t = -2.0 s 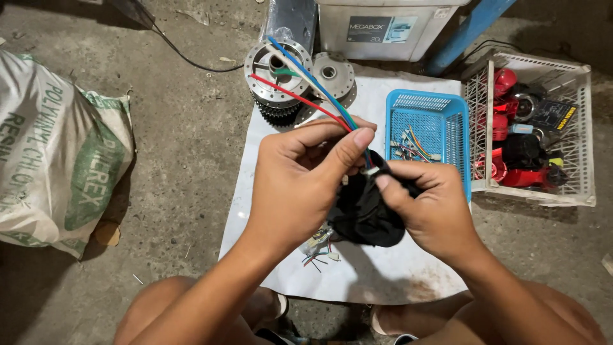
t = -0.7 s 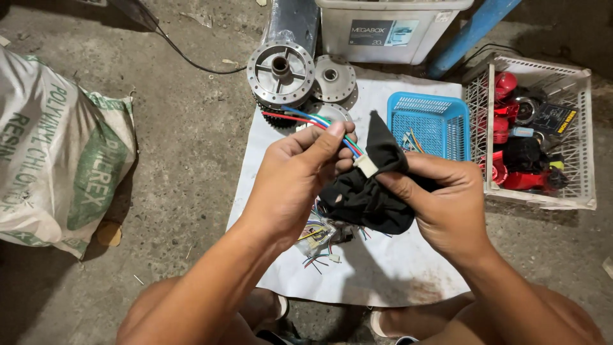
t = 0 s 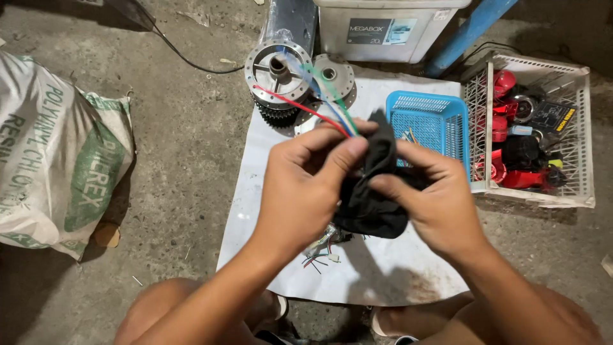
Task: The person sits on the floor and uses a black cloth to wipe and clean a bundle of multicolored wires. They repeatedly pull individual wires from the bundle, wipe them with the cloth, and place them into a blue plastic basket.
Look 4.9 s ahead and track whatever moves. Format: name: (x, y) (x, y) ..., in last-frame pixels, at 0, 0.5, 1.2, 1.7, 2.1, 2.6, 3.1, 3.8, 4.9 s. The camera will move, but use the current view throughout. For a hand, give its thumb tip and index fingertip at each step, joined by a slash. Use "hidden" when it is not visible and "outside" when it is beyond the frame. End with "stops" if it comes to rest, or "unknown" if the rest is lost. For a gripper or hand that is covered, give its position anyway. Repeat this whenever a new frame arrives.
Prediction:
black cloth: (375, 192) (382, 197) (390, 181) (398, 187) (471, 143) (455, 150) (391, 185) (394, 191) (452, 161)
four-wire lead with one white connector: (324, 103) (397, 96) (441, 102) (443, 107) (454, 128) (434, 76) (458, 87) (447, 100) (439, 100)
left hand: (361, 146)/(374, 134) (366, 172)/(366, 168) (369, 160)/(377, 144) (378, 170)/(381, 155) (390, 177)/(399, 167) (359, 144)/(365, 128) (375, 159)/(381, 148) (384, 179)/(388, 176) (369, 180)/(379, 182)
right hand: (374, 186)/(372, 149) (395, 160)/(386, 155) (409, 151)/(397, 149) (413, 148)/(400, 140) (526, 84)/(515, 98) (494, 107)/(478, 110) (414, 157)/(396, 151) (403, 170)/(397, 151) (482, 119)/(477, 105)

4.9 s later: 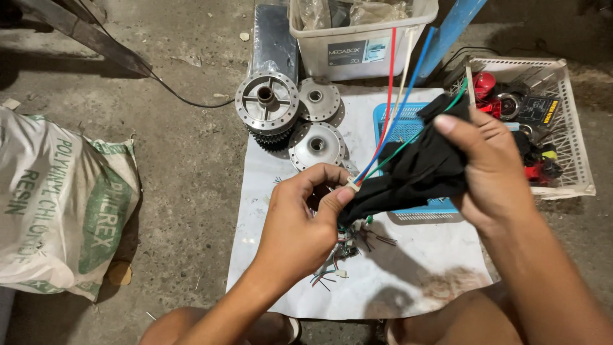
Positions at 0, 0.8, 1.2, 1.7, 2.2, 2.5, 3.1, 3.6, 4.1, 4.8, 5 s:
black cloth: (421, 168) (395, 182) (376, 195) (374, 199) (372, 196) (371, 203) (375, 208) (372, 207) (414, 175) (381, 191) (372, 205)
four-wire lead with one white connector: (395, 115) (394, 105) (393, 103) (389, 105) (383, 109) (385, 111) (415, 128) (395, 124) (398, 135) (382, 117) (391, 117)
left hand: (343, 195)/(352, 196) (341, 182)/(341, 168) (343, 180)/(338, 166) (343, 181)/(340, 168) (347, 183)/(342, 172) (345, 183)/(339, 175) (347, 192)/(351, 167) (352, 190)/(351, 182) (351, 195)/(349, 181) (346, 188)/(341, 176) (350, 191)/(343, 176)
right hand: (440, 127)/(435, 114) (407, 155)/(397, 143) (379, 174)/(369, 164) (377, 174)/(366, 167) (369, 175)/(365, 172) (367, 180)/(358, 169) (371, 179)/(365, 171) (369, 179)/(364, 175) (437, 131)/(432, 118) (389, 164)/(382, 154) (374, 175)/(366, 175)

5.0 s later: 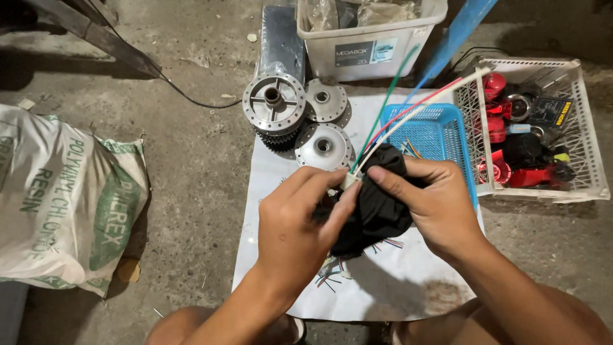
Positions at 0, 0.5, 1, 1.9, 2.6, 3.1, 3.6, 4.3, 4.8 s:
black cloth: (375, 206) (367, 212) (376, 220) (431, 176) (381, 207) (379, 214) (417, 194) (379, 181) (417, 167)
four-wire lead with one white connector: (395, 117) (386, 116) (405, 129) (374, 123) (412, 127) (405, 127) (434, 127) (384, 113) (412, 151)
left hand: (352, 191)/(346, 176) (340, 189)/(334, 176) (345, 197)/(344, 182) (341, 190)/(332, 182) (356, 199)/(352, 183) (353, 202)/(349, 190) (376, 204)/(376, 190) (353, 186)/(354, 184) (369, 207)/(365, 201)
right hand: (378, 175)/(369, 175) (375, 182)/(358, 174) (375, 189)/(371, 174) (462, 148)/(457, 122) (385, 176)/(375, 166) (379, 188)/(375, 171) (442, 154)/(438, 134) (392, 151)/(363, 139) (433, 133)/(428, 122)

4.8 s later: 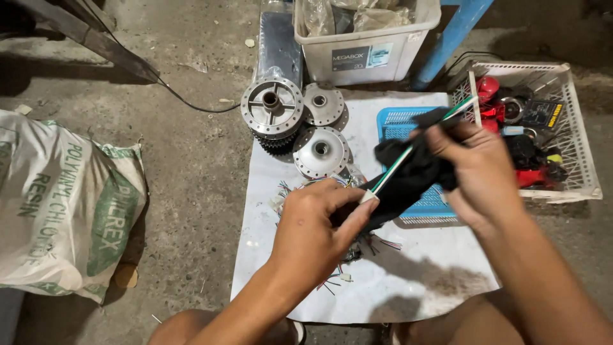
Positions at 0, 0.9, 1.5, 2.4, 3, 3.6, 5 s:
black cloth: (417, 168) (408, 211) (441, 239) (397, 215) (366, 233) (367, 223) (376, 195)
four-wire lead with one white connector: (412, 151) (367, 119) (433, 163) (403, 175) stops
multicolored wire lead with two white connectors: hidden hidden hidden hidden hidden (326, 203) (346, 170)
left hand: (370, 206)/(366, 200) (378, 199)/(381, 182) (431, 196)/(426, 203) (355, 206)/(342, 202) (301, 225)/(297, 225) (327, 207)/(326, 209) (348, 188)/(348, 170)
right hand: (432, 134)/(426, 123) (397, 203)/(399, 188) (458, 312)/(445, 291) (427, 239)/(413, 232) (356, 223)/(351, 220) (358, 210)/(348, 204) (386, 169)/(367, 148)

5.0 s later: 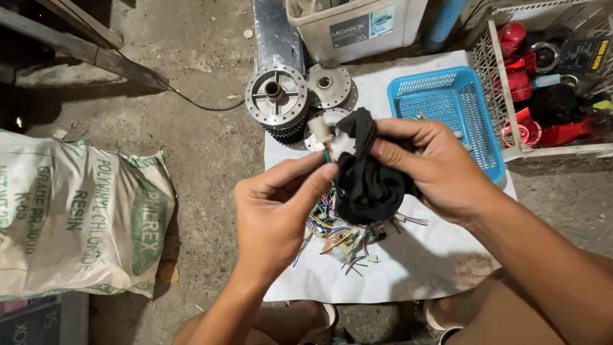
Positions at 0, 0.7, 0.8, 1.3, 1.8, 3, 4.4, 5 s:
black cloth: (369, 177) (376, 196) (375, 196) (372, 197) (370, 194) (366, 199) (369, 208) (365, 198)
multicolored wire lead with two white connectors: (328, 158) (346, 179) (346, 182) (321, 153) (322, 180) (321, 180) (269, 164) (277, 154)
left hand: (331, 176)/(330, 157) (345, 191)/(350, 177) (343, 182)/(344, 169) (342, 195)/(349, 175) (344, 184)/(334, 169) (342, 188)/(337, 165) (185, 135)/(194, 124) (232, 137)/(238, 140)
right hand: (375, 150)/(356, 129) (370, 174)/(360, 162) (371, 170)/(359, 160) (345, 211)/(346, 181) (355, 199)/(356, 176) (358, 188)/(352, 167) (352, 209)/(345, 194) (356, 174)/(344, 157)

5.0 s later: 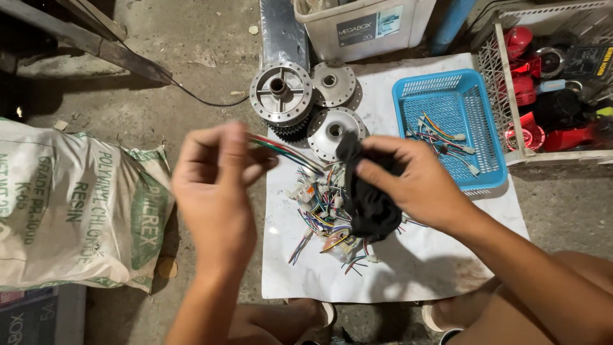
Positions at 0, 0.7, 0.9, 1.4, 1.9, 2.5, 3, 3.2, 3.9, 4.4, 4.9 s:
black cloth: (369, 196) (365, 200) (358, 206) (369, 206) (359, 226) (360, 221) (374, 200) (385, 201) (377, 220) (348, 190) (351, 218)
multicolored wire lead with two white connectors: (283, 150) (324, 174) (304, 169) (312, 186) (305, 170) (272, 156) (323, 131) (328, 134) (299, 154) (294, 139) (311, 159)
left hand: (236, 132)/(243, 136) (329, 165)/(313, 175) (276, 143)/(270, 153) (297, 151)/(284, 164) (277, 134)/(285, 155) (178, 113)/(205, 126) (329, 151)/(339, 166) (346, 164)/(357, 191) (347, 167)/(358, 160) (322, 160)/(336, 161) (300, 145)/(323, 142)
right hand: (361, 172)/(348, 155) (349, 200)/(342, 180) (341, 207)/(343, 191) (353, 198)/(344, 185) (340, 219)/(335, 220) (345, 203)/(327, 202) (369, 150)/(354, 175) (383, 138)/(367, 174) (369, 154)/(361, 182) (346, 194)/(337, 175) (339, 199)/(380, 217)

